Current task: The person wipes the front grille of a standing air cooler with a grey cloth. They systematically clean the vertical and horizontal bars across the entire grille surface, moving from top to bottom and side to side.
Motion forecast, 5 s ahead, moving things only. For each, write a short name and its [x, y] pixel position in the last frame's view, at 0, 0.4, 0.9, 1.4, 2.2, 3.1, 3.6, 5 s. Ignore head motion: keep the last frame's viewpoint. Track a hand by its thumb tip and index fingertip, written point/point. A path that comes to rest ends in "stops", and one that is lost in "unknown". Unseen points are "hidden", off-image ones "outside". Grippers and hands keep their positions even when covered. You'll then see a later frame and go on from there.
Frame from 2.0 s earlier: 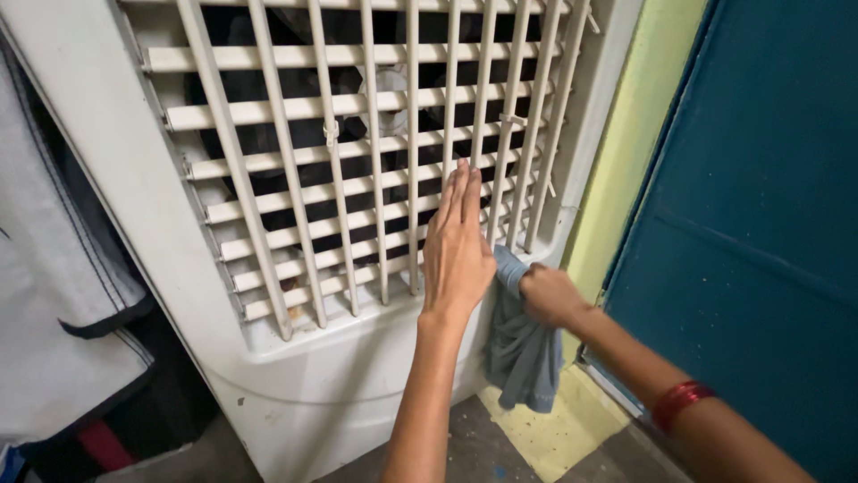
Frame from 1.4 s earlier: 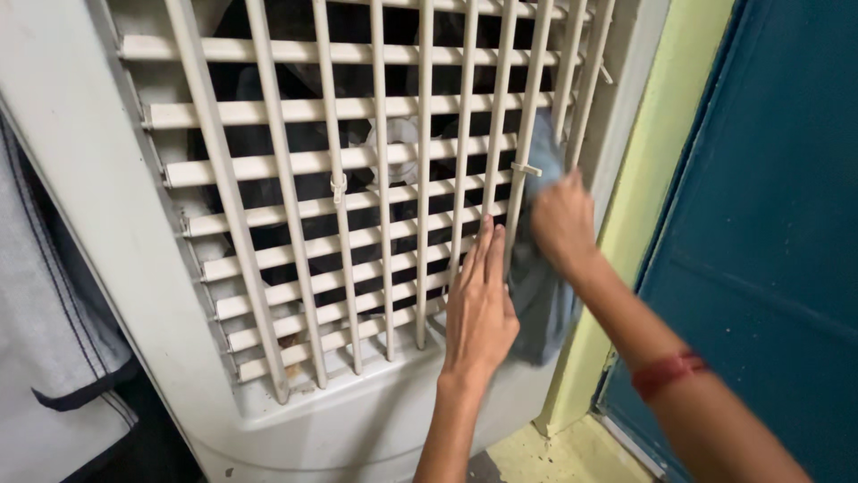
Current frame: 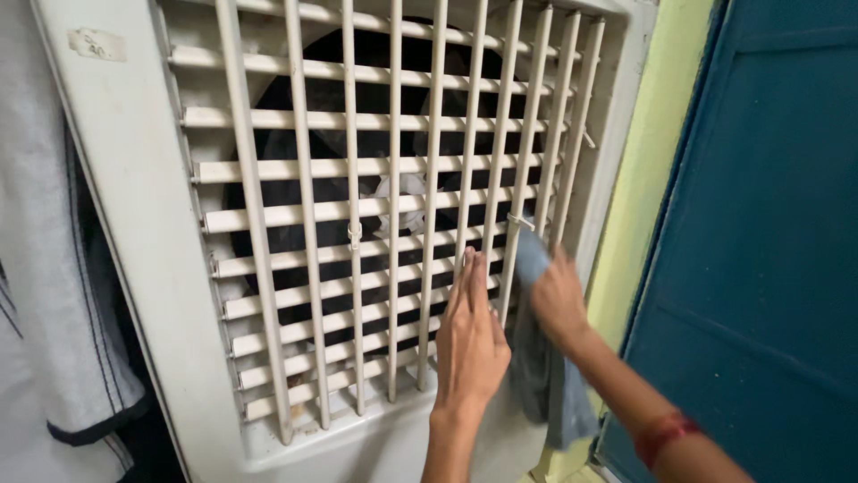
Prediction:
grey-blue cloth: [550, 352] [559, 288] [555, 223] [558, 293] [542, 300] [551, 235] [603, 212] [581, 223]
left hand: [483, 313]/[476, 256] [487, 310]/[481, 252] [484, 310]/[473, 251] [490, 306]/[474, 244] [445, 286]/[437, 215] [424, 178]/[440, 110] [485, 159]/[510, 90] [527, 128]/[529, 73]
right hand: [537, 290]/[541, 292] [573, 231]/[562, 196] [547, 124]/[545, 123] [577, 231]/[577, 223] [551, 243]/[561, 243] [548, 158]/[555, 159] [606, 123]/[603, 105] [584, 143]/[577, 107]

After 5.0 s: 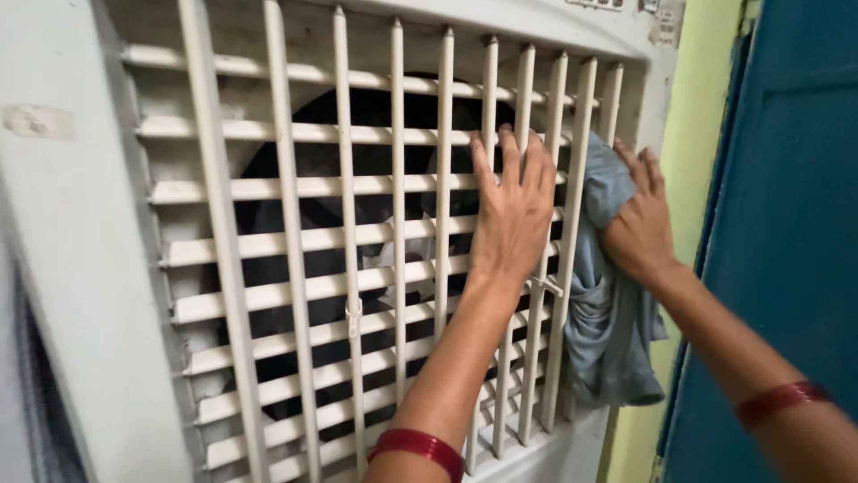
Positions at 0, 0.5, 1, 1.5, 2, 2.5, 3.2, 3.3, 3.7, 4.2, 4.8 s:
grey-blue cloth: [606, 288] [593, 301] [606, 315] [590, 351] [583, 397] [586, 414] [575, 438] [592, 438] [562, 451] [603, 462] [648, 456]
left hand: [540, 194]/[539, 139] [541, 196]/[537, 145] [537, 189]/[532, 151] [537, 189]/[532, 157] [531, 199]/[532, 166] [513, 272]/[538, 215] [517, 453]/[521, 379] [521, 461]/[515, 390] [513, 463]/[517, 447] [527, 452]/[523, 422] [546, 451]/[542, 411]
right hand: [602, 203]/[591, 167] [588, 233]/[596, 229] [591, 210]/[593, 209] [584, 280]/[586, 284] [585, 334]/[588, 332] [578, 350]/[573, 334] [564, 381]/[571, 378] [562, 358]/[567, 358] [564, 427]/[557, 410] [582, 372]/[583, 369] [621, 348]/[615, 322]

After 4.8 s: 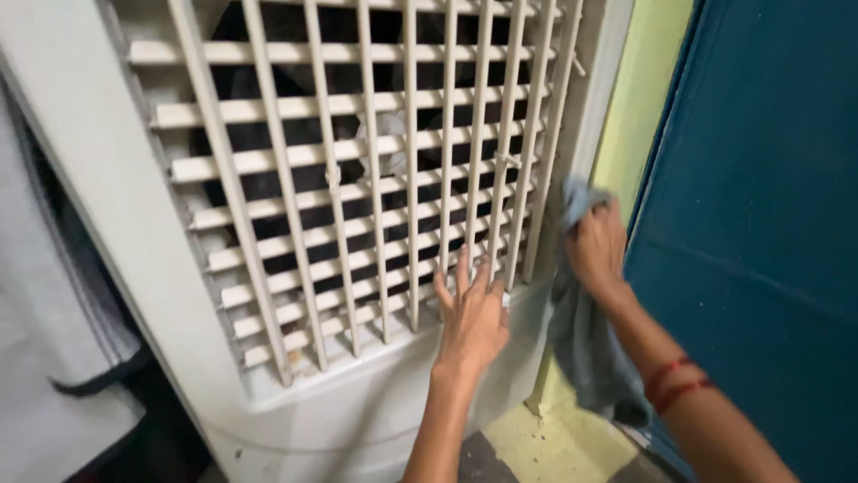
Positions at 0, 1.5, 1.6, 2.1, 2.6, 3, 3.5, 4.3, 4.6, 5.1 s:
grey-blue cloth: [590, 315] [550, 397] [537, 398] [512, 385] [529, 386] [524, 377] [531, 376] [538, 363] [537, 358] [585, 383]
left hand: [501, 311]/[501, 280] [564, 354]/[529, 311] [561, 356]/[521, 310] [508, 319]/[516, 303] [515, 316]/[523, 300] [514, 318]/[523, 302] [516, 317]/[526, 300] [531, 314]/[548, 287] [497, 304]/[512, 282] [535, 302]/[536, 286]
right hand: [578, 228]/[575, 205] [560, 346]/[560, 332] [556, 343]/[556, 339] [586, 277]/[579, 278] [568, 264]/[562, 268] [571, 259]/[565, 263] [571, 267]/[576, 258] [551, 309]/[541, 300] [593, 279]/[579, 289] [552, 305]/[544, 288]

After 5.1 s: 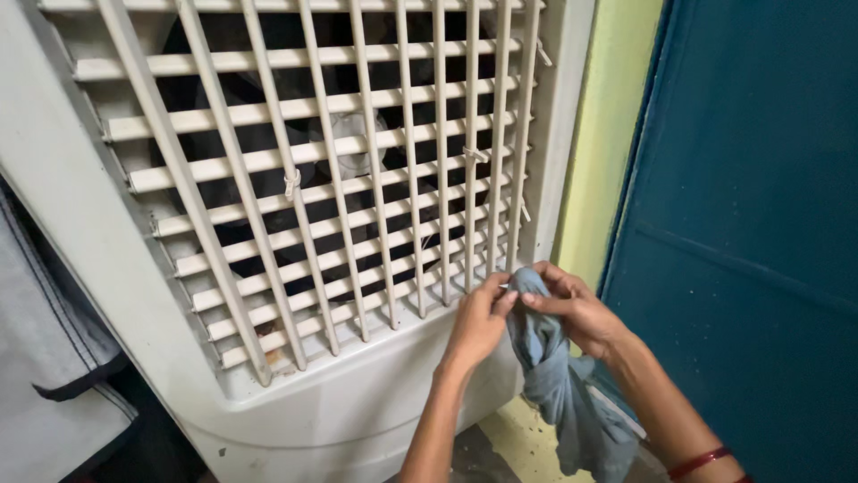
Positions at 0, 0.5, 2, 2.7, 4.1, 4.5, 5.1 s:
grey-blue cloth: [560, 373] [513, 328] [507, 246] [486, 243] [499, 239] [491, 344] [419, 182]
left hand: [511, 294]/[512, 278] [488, 270]/[485, 264] [434, 256]/[427, 228] [419, 259]/[410, 231] [440, 255]/[434, 232] [423, 257]/[415, 231] [321, 236]/[317, 220]
right hand: [527, 296]/[521, 280] [555, 235]/[543, 216] [482, 241]/[492, 204] [459, 155]/[464, 139] [489, 153]/[473, 128] [506, 299]/[494, 285] [370, 162]/[385, 138]

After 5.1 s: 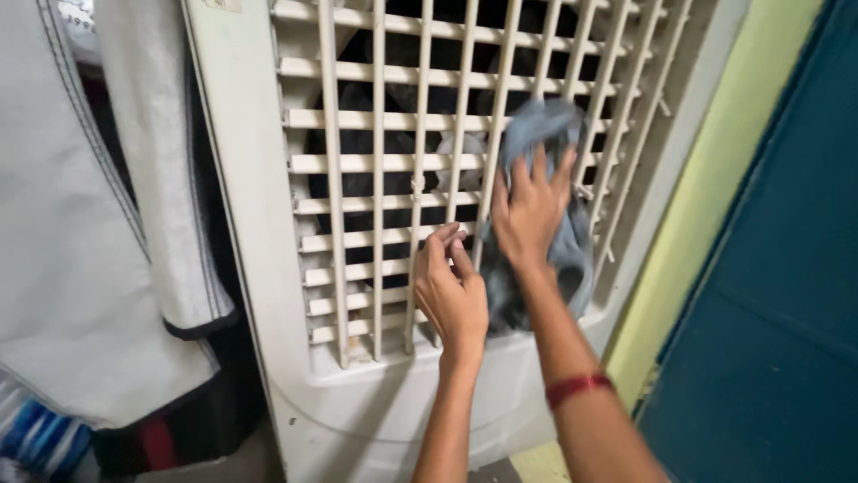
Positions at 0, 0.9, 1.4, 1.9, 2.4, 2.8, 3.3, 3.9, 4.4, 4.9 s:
grey-blue cloth: [540, 208] [497, 108] [474, 280] [451, 292] [333, 160] [351, 345] [463, 372] [433, 383] [546, 348] [404, 346]
left hand: [454, 242]/[453, 226] [402, 235]/[403, 219] [372, 237]/[371, 220] [309, 241]/[303, 217] [217, 241]/[216, 211] [263, 253]/[260, 234] [451, 311]/[438, 288] [414, 369]/[424, 348] [493, 346]/[495, 318] [324, 331]/[322, 312]
right hand: [497, 181]/[515, 161] [412, 41]/[427, 21] [407, 277]/[413, 277] [429, 276]/[440, 258] [288, 133]/[302, 109] [349, 330]/[352, 301] [496, 343]/[481, 330] [413, 377]/[431, 350] [510, 336]/[527, 313] [383, 353]/[400, 327]

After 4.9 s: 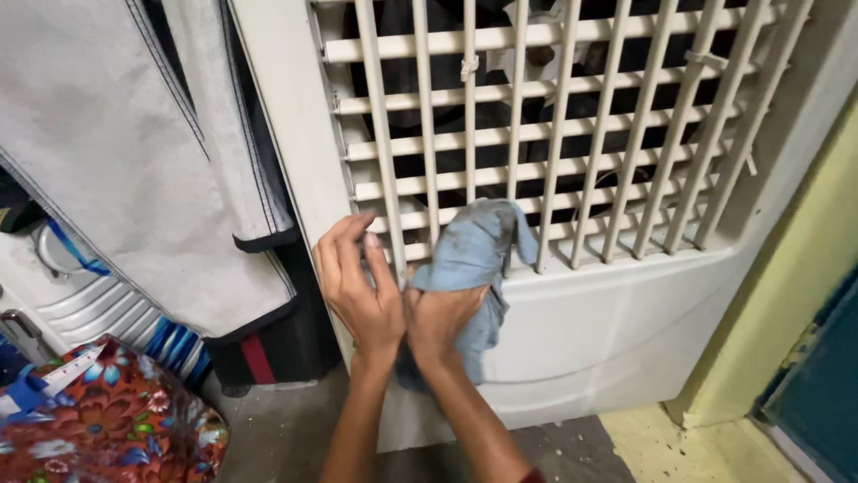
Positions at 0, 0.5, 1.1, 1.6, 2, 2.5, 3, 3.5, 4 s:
grey-blue cloth: [466, 275] [626, 276] [621, 228] [645, 219] [609, 270] [708, 203] [643, 332] [736, 291] [692, 347]
left hand: [369, 237]/[368, 218] [426, 220]/[429, 206] [483, 239]/[490, 220] [544, 223]/[552, 209] [526, 240]/[533, 231] [539, 212]/[520, 156] [527, 230]/[514, 176] [526, 230]/[514, 184] [528, 234]/[517, 194]
right hand: [443, 280]/[462, 253] [638, 260]/[657, 230] [572, 208]/[575, 175] [638, 176]/[645, 154] [610, 228]/[613, 222] [681, 148]/[688, 143] [652, 293]/[658, 280] [725, 281]/[722, 245] [722, 282]/[731, 271]

